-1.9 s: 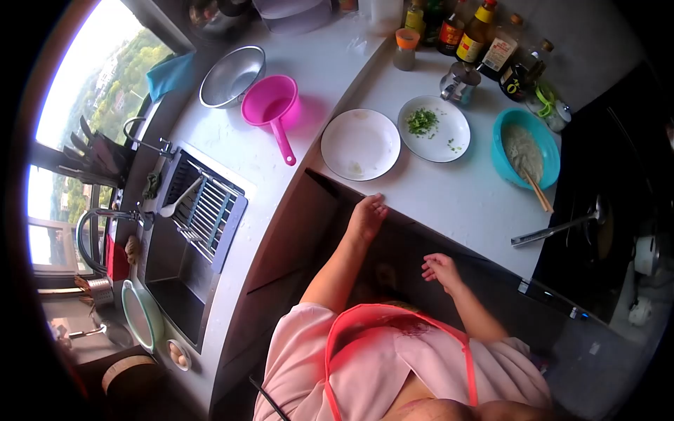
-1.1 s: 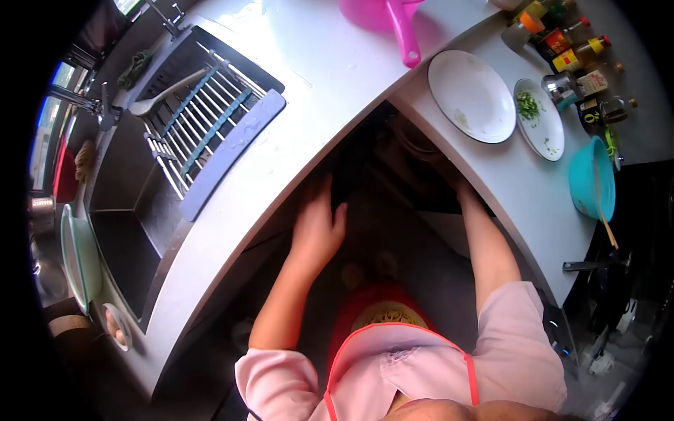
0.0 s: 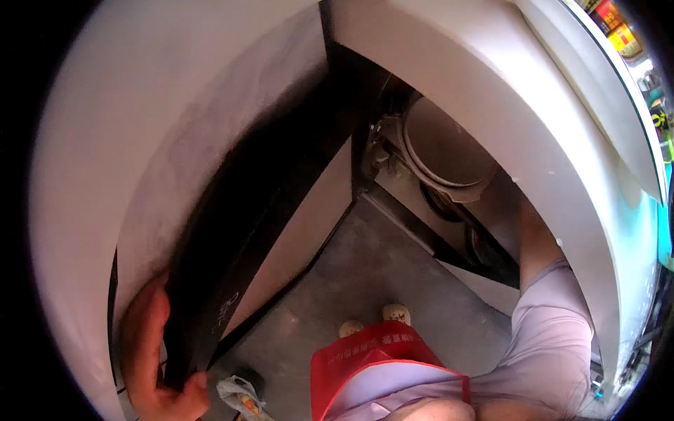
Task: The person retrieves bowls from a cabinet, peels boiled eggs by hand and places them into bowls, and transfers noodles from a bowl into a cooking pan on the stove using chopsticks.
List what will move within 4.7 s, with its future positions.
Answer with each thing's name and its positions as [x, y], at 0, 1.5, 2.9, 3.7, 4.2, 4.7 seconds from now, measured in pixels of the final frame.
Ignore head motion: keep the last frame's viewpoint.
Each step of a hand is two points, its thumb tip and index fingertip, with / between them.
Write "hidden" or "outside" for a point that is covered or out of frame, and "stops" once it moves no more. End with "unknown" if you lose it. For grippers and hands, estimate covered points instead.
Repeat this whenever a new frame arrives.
dark cabinet door: [258, 216] [258, 245] [206, 271] [206, 271] hidden hidden
left hand: [198, 386]/[156, 293] [188, 388]/[160, 337] [460, 255]/[459, 242] unknown

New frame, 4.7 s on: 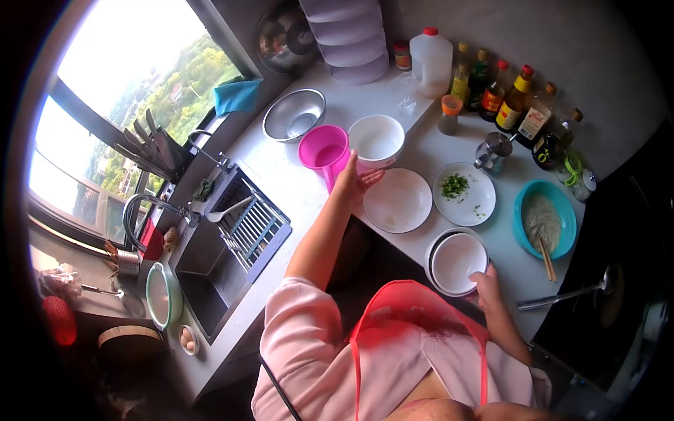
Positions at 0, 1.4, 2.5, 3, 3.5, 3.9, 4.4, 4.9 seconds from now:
dark cabinet door: hidden [339, 261] hidden hidden [311, 279] stops
large white bowl with grey pattern: [453, 261] [340, 170] stops
small white bowl: [459, 263] [338, 168] stops
teal bowl of noodles: [544, 219] [544, 219] [539, 230] [458, 210] [312, 196] [285, 193] [283, 183] [282, 180]
pair of wooden chopsticks: [547, 259] [547, 259] [547, 259] [547, 259] [372, 223] [348, 208] [361, 198] [350, 194]
left hand: [354, 152]/[365, 163] [350, 285]/[333, 275] [490, 266]/[484, 250] [431, 245]/[431, 232] [282, 234]/[288, 218] [256, 222]/[262, 216] [252, 207]/[259, 202] [251, 201]/[259, 198]
right hand: [473, 275]/[473, 254] [363, 185]/[368, 187] [538, 266]/[538, 254] [480, 256]/[471, 245] [361, 218]/[367, 198] [341, 202]/[333, 201] [359, 177]/[348, 182] [342, 191]/[339, 181]

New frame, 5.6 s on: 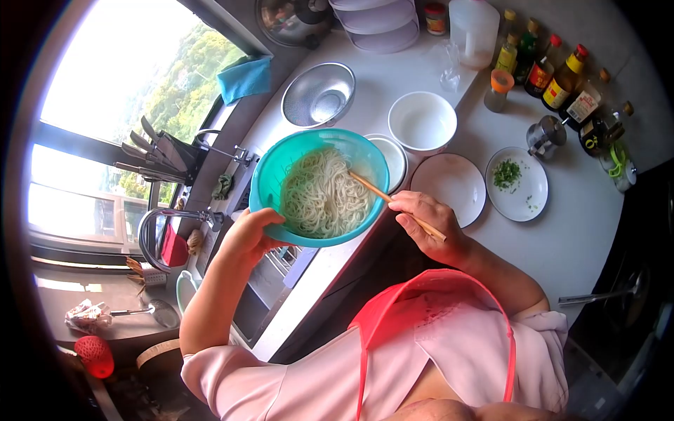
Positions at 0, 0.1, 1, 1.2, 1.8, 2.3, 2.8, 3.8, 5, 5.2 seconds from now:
large white bowl with grey pattern: [392, 163] [392, 163] [392, 163] [392, 163] [392, 163] [392, 163] [392, 163] [392, 163] [364, 174] [362, 171]
small white bowl: [388, 161] [388, 161] [388, 161] [388, 161] [388, 161] [388, 161] [388, 161] [376, 167] [367, 166] [365, 165]
teal bowl of noodles: [320, 187] [319, 187] [317, 184] [317, 183] [315, 180] [314, 181] [516, 212] [574, 251] [561, 248] [561, 248]
pair of wooden chopsticks: [397, 204] [397, 204] [388, 211] [385, 213] [384, 210] [401, 205] [562, 257] [570, 280] stops
left hand: [280, 216]/[287, 209] [279, 213]/[286, 208] [277, 207]/[283, 199] [277, 204]/[283, 195] [274, 200]/[281, 191] [282, 228]/[288, 207] [482, 239]/[485, 225] [363, 169]/[340, 154] [344, 157]/[344, 147] [333, 156]/[331, 149]
right hand: [402, 216]/[397, 206] [402, 216]/[397, 206] [390, 223]/[387, 211] [387, 224]/[384, 212] [386, 222]/[383, 210] [402, 226]/[401, 213] [577, 266]/[577, 260] [559, 300]/[575, 277] [393, 179]/[401, 189] [391, 174]/[396, 182]

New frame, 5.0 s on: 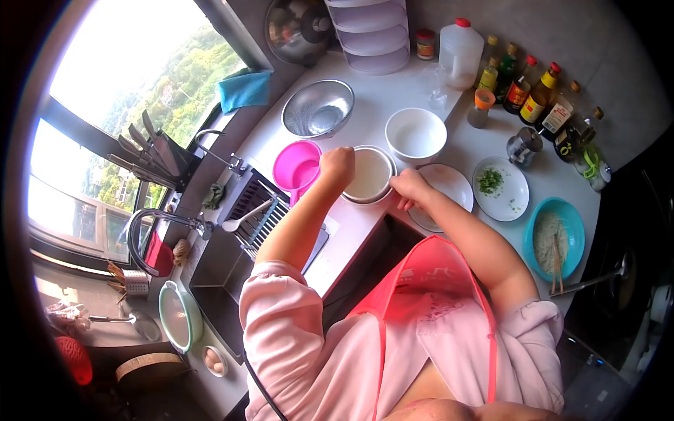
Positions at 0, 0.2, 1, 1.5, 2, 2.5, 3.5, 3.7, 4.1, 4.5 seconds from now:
large white bowl with grey pattern: [366, 177] [364, 175] [361, 180] [363, 180] [364, 186] [422, 153] [445, 106] [444, 105] [442, 96] [416, 101]
small white bowl: [364, 174] [363, 172] [360, 172] [358, 158] [337, 129] [340, 149] [365, 166] [368, 151] [392, 131] [404, 134]
left hand: [344, 165]/[344, 155] [335, 163]/[332, 157] [337, 157]/[338, 151] [349, 151]/[358, 132] [307, 134]/[304, 97] [322, 160]/[321, 141] [348, 173]/[351, 165] [350, 158]/[352, 151] [379, 128]/[373, 127] [396, 128]/[400, 133]
right hand: [392, 182]/[398, 193] [390, 178]/[393, 187] [386, 182]/[387, 196] [379, 186]/[378, 187] [388, 197]/[380, 198] [453, 169]/[444, 169] [471, 102]/[471, 101] [469, 99]/[471, 98] [469, 91]/[469, 87] [447, 89]/[443, 71]

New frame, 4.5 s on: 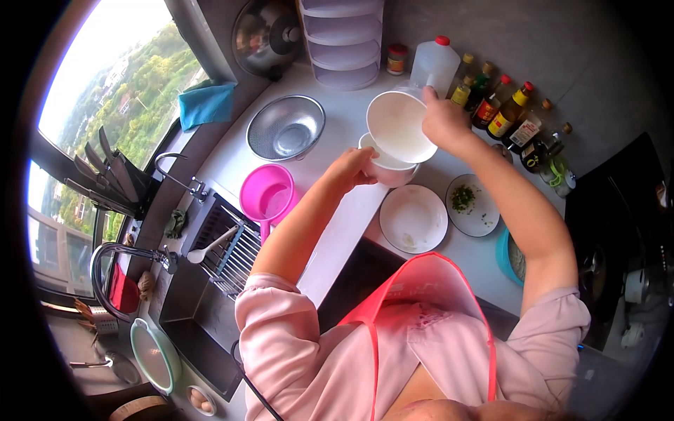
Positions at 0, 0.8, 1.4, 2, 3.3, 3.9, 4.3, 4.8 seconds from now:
large white bowl with red print: [394, 172] [394, 172] [394, 172] [394, 172] [406, 166] [321, 299] [280, 378] [197, 404]
large white bowl with grey pattern: [401, 126] [413, 112] [430, 128] [446, 133] [463, 192] [391, 147] [380, 140] [380, 140]
small white bowl: [383, 158] [372, 133] [382, 117] [331, 185] [320, 183] stops
left hand: [376, 152]/[378, 157] [376, 135]/[356, 116] [377, 138]/[380, 98] [318, 194]/[319, 193] [383, 190]/[384, 181] [314, 309]/[310, 281] [285, 372]/[275, 345] [203, 407]/[198, 389]
right hand: [433, 114]/[429, 94] [442, 119]/[445, 89] [453, 138]/[467, 115] [463, 153]/[456, 146] [478, 209]/[470, 209] [407, 156]/[401, 160] [394, 139]/[390, 153] [430, 193]/[426, 186]

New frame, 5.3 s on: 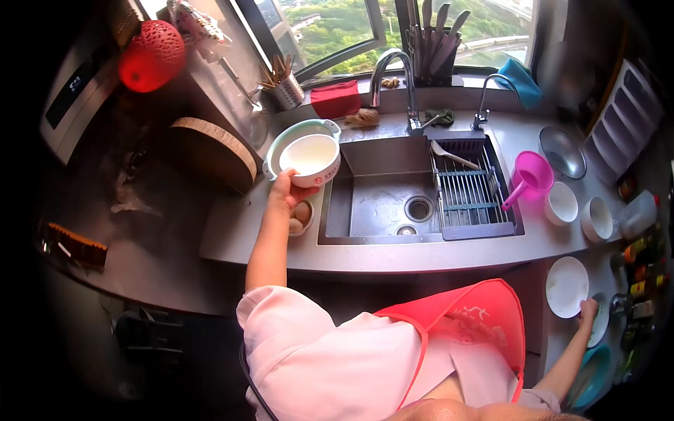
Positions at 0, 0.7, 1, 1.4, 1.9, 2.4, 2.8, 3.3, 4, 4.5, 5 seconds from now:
large white bowl with red print: [310, 160] [292, 147] [289, 146] [291, 148] [296, 124] [364, 141] [462, 151] [574, 243] [575, 235] stops
empty white plate with dark rim: [567, 287] [473, 232] [396, 184] [381, 195] [387, 217] [380, 212] stops
left hand: [297, 169]/[306, 166] [280, 152]/[286, 152] [272, 146]/[271, 139] [271, 142]/[269, 121] [273, 129]/[283, 107] [344, 136]/[362, 122] [439, 141]/[459, 128] [553, 238]/[557, 235] [553, 227]/[545, 224] [307, 217]/[299, 212] [296, 224]/[285, 216]
right hand: [580, 304]/[579, 300] [511, 241]/[506, 238] [434, 181]/[430, 185] [406, 185]/[405, 189] [408, 210]/[408, 212] [400, 199]/[399, 196] [482, 237]/[482, 229] [589, 267]/[582, 260] [589, 254]/[586, 254] [593, 253]/[597, 252] [500, 197]/[498, 191]

